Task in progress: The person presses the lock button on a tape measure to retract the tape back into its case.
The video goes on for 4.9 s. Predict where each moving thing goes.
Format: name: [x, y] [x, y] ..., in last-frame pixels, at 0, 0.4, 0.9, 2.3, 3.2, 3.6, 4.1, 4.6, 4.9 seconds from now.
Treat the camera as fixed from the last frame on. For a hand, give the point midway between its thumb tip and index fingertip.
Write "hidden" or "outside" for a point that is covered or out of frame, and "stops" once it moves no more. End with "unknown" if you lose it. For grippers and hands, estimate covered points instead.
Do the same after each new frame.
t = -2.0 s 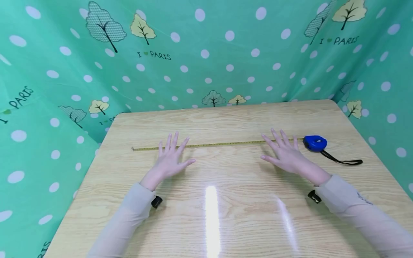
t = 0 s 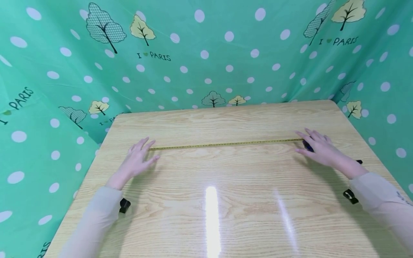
blue tape measure: [312, 144] [312, 144] [313, 142] [313, 143] [312, 144] [314, 142] [320, 143] stops
left hand: [153, 149] [146, 148] [142, 147] [140, 151] [137, 153] [132, 153] [129, 154] [126, 154] [124, 155]
right hand: [296, 141] [302, 139] [306, 138] [308, 143] [310, 144] [312, 144] [317, 144] [319, 146] [317, 148]

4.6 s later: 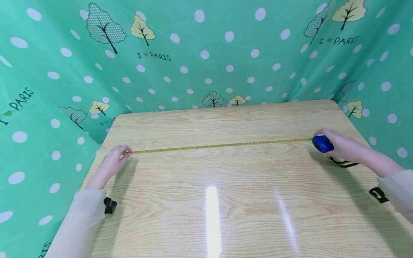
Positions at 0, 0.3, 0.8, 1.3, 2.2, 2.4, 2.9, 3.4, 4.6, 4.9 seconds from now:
blue tape measure: [323, 143] [323, 145] [321, 145] [322, 147] [318, 146] [315, 146] [313, 146] [311, 147] [307, 147] [306, 147]
left hand: [127, 154] [125, 155] [123, 155] [124, 155] [127, 154] [128, 153] [129, 153] [132, 153] [141, 151] [143, 151]
right hand: [320, 145] [318, 148] [317, 153] [318, 155] [313, 152] [312, 150] [309, 148] [307, 149] [303, 149] [302, 149]

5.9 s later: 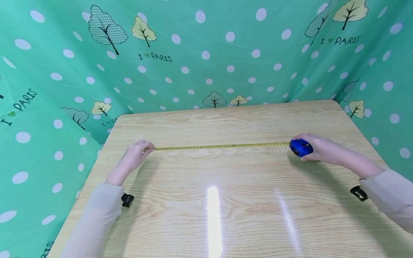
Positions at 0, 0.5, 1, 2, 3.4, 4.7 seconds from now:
blue tape measure: [301, 148] [299, 148] [295, 148] [290, 149] [284, 148] [279, 148]
left hand: [151, 150] [154, 150] [154, 150] [161, 152] [169, 149] [178, 148]
right hand: [297, 150] [295, 151] [290, 150] [285, 151] [279, 150] [273, 150]

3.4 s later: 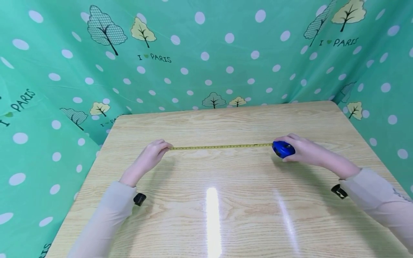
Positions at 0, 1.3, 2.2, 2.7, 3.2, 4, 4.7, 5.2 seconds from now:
blue tape measure: [283, 149] [278, 149] [276, 149] [273, 149] [271, 149] [266, 150] [264, 150] [263, 150]
left hand: [168, 149] [177, 148] [181, 149] [180, 150] [183, 152] [188, 152] [191, 150] [195, 151]
right hand: [278, 151] [272, 151] [270, 151] [268, 151] [265, 151] [260, 152] [259, 151] [257, 152]

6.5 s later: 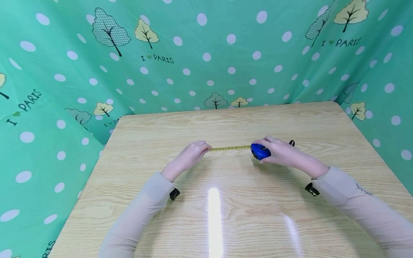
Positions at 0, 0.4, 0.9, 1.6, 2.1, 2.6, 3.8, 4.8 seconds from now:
blue tape measure: [261, 151] [260, 151] [257, 151] [255, 152] [253, 152] [249, 152] [245, 154] [250, 152]
left hand: [208, 151] [209, 150] [208, 150] [209, 151] [213, 151] [217, 151] [223, 152] [217, 149]
right hand: [255, 153] [254, 153] [251, 152] [249, 153] [247, 154] [243, 154] [239, 156] [244, 154]

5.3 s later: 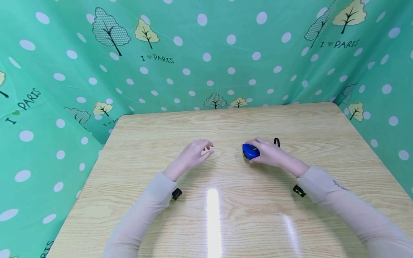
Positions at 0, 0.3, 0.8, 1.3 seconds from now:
left hand: [211, 150] [208, 151] [203, 151] [200, 152]

